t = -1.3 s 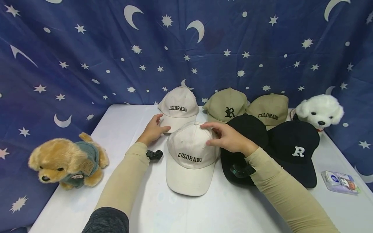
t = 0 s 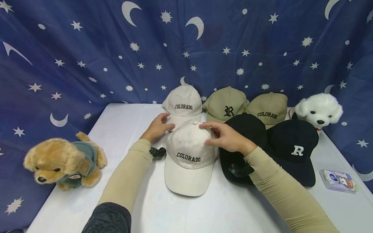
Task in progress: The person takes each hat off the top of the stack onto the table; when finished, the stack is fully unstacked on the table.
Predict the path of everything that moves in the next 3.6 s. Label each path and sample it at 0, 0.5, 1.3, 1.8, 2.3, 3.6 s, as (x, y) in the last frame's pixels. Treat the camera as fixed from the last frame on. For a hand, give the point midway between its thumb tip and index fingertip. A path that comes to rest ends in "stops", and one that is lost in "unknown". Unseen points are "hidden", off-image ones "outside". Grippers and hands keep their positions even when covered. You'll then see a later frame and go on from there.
white Colorado baseball cap: (189, 157) (189, 157) (189, 155) (189, 151) stops
right hand: (202, 135) (202, 136) (202, 132) (197, 126) stops

